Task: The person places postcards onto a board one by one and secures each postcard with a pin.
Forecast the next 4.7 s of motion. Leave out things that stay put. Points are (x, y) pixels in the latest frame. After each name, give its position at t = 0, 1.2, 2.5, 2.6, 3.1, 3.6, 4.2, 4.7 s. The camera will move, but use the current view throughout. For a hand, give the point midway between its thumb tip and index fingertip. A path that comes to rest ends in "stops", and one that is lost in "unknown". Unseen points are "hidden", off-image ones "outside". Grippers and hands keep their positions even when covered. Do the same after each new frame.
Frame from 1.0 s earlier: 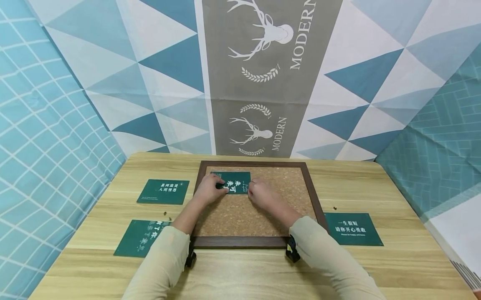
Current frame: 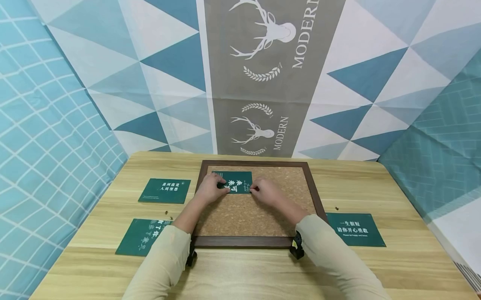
left hand: (222, 187) (222, 187) (222, 187) (223, 187) (224, 186) (224, 184) (218, 185) (207, 188)
right hand: (246, 192) (246, 191) (245, 191) (246, 191) (252, 188) (261, 185) (271, 184) (286, 183)

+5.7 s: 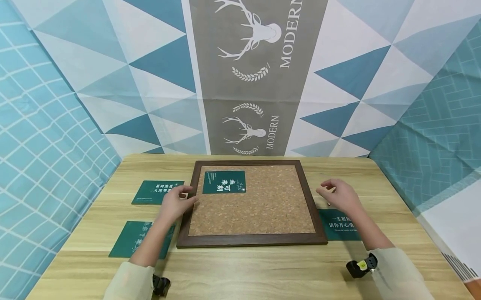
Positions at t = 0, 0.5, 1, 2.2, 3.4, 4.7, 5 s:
green postcard reading 一生很短 请你开心勇敢: (345, 224) (345, 224) (345, 224) (346, 225) (349, 214) (340, 197) (337, 193)
right hand: (317, 189) (336, 197) (353, 206) (359, 222) (366, 201) (358, 186) (356, 182)

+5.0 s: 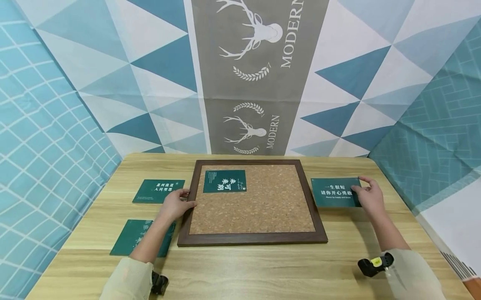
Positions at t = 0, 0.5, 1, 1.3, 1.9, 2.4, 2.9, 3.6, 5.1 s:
green postcard reading 一生很短 请你开心勇敢: (337, 193) (331, 187) (322, 184) (319, 182) (310, 178) (303, 175) (296, 174) (287, 173) (275, 177)
right hand: (356, 181) (350, 177) (341, 173) (338, 171) (329, 167) (321, 165) (313, 163) (303, 163) (289, 166)

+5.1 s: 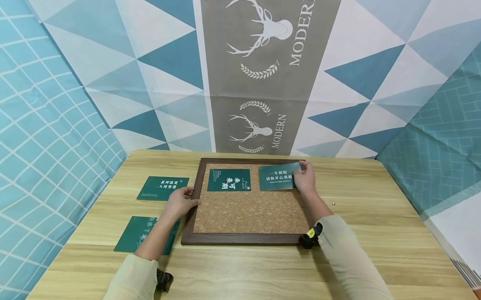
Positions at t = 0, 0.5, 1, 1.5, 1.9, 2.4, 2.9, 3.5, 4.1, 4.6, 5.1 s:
right hand: (295, 167) (291, 167) (289, 171) (288, 173) (287, 175) (287, 179) (296, 176) (319, 183) (332, 196) (334, 205) (334, 208)

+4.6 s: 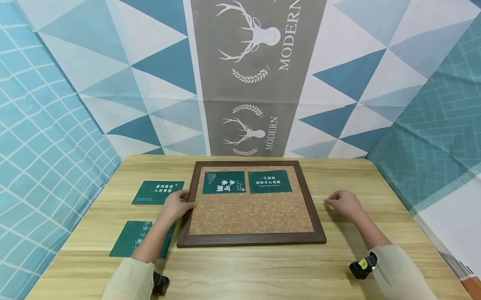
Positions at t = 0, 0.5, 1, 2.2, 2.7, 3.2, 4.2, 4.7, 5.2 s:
small metal thumbtack: (326, 203) (326, 204) (326, 203) (325, 199) (319, 193) (313, 189) (303, 187) (298, 186) (294, 186)
right hand: (326, 204) (326, 207) (325, 206) (324, 200) (318, 194) (312, 191) (301, 189) (295, 188) (292, 188)

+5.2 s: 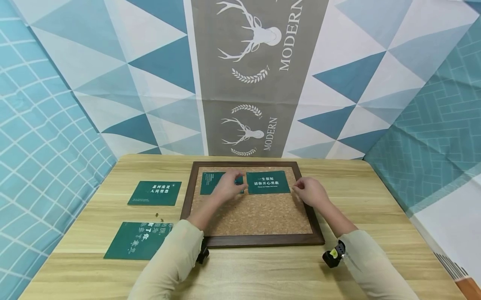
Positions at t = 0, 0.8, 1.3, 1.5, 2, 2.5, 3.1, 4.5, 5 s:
left hand: (242, 180) (253, 185) (257, 187) (259, 188) stops

